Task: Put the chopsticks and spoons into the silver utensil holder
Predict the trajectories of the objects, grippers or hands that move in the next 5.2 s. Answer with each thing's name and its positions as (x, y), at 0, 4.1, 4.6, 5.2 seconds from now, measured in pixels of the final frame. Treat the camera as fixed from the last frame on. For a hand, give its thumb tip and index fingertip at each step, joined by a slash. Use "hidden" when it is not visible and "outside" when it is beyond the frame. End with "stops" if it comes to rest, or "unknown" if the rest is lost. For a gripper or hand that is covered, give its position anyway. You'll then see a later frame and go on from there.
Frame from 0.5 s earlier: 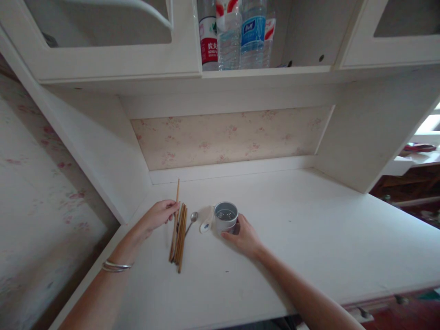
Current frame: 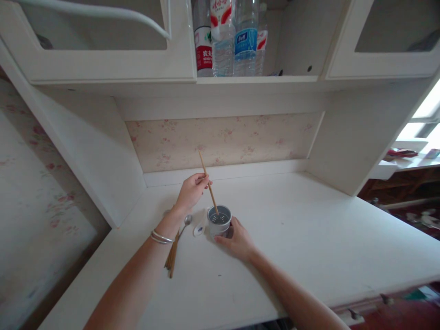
wooden chopstick: (209, 184) (219, 199) stops
wooden chopstick: hidden (181, 241) (181, 212) (232, 186)
left hand: (210, 177)/(210, 178) (231, 233)/(220, 214) (230, 233)/(223, 220) (231, 231)/(221, 214)
right hand: (218, 238)/(222, 218) (179, 234)/(180, 224) (177, 209)/(177, 204) (234, 180)/(231, 180)

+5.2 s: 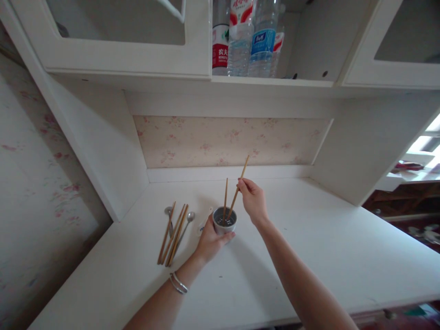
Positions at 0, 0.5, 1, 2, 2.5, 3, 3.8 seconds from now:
wooden chopstick: (238, 187) (226, 198) stops
wooden chopstick: (166, 233) (166, 233) (166, 233) (166, 233) (169, 224) (174, 218) (221, 192)
left hand: (235, 233)/(225, 215) (235, 233)/(223, 214) (235, 234)/(224, 213) (226, 242)/(219, 211) (171, 219)/(168, 220) (177, 214)/(177, 219) (223, 199)/(222, 199)
right hand: (241, 181)/(237, 181) (228, 201)/(224, 206) (226, 204)/(223, 207) (219, 232)/(230, 207) stops

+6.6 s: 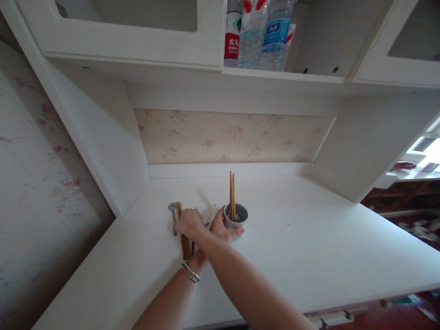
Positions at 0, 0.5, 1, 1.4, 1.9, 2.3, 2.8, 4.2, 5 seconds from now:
silver utensil holder: hidden hidden (239, 216) (235, 218) (234, 220) (236, 220) (237, 221) stops
wooden chopstick: (185, 231) (188, 213) (193, 191) (250, 175) (235, 197) (235, 196) hidden hidden hidden
wooden chopstick: hidden hidden (189, 227) (189, 227) (189, 227) (189, 227) (189, 227) (210, 179) (233, 196)

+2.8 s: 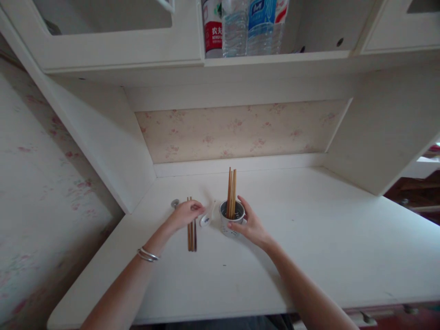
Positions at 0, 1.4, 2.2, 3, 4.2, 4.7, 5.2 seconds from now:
wooden chopstick: (188, 226) (201, 176) (229, 192) (229, 190) hidden hidden hidden
wooden chopstick: (192, 226) (192, 226) (192, 226) (192, 226) hidden (185, 224) (217, 170)
left hand: (205, 210)/(204, 210) (203, 173)/(203, 170) (229, 199)/(228, 199) (237, 214)/(232, 197) unknown

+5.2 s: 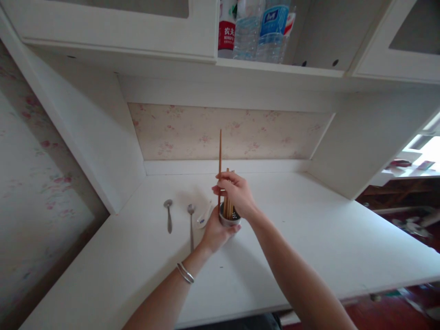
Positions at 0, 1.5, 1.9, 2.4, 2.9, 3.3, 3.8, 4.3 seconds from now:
wooden chopstick: (220, 171) (230, 192) hidden hidden hidden hidden hidden hidden
long thin metal spoon: (191, 225) (191, 225) (191, 225) (191, 226) (202, 198) (226, 179) (227, 183) (226, 196)
right hand: (218, 182)/(216, 178) (229, 222)/(237, 198) stops

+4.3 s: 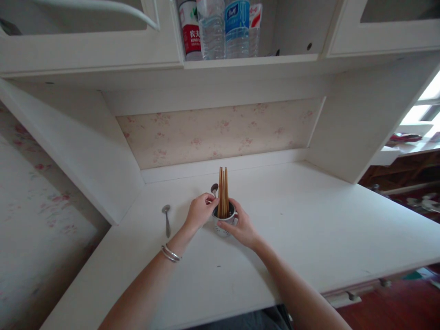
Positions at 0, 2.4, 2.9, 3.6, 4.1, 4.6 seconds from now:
short metal spoon: (167, 219) (212, 189) (236, 191) (232, 198) (237, 204) hidden
left hand: (219, 198)/(217, 200) (230, 224)/(221, 205) (231, 225)/(221, 204) (231, 225)/(222, 204) (225, 231)/(222, 207) (198, 205)/(203, 204)
right hand: (221, 223)/(227, 199) (214, 189)/(214, 192) (236, 191)/(237, 196) (228, 204)/(229, 194) (220, 223)/(231, 195) (221, 222)/(229, 196)

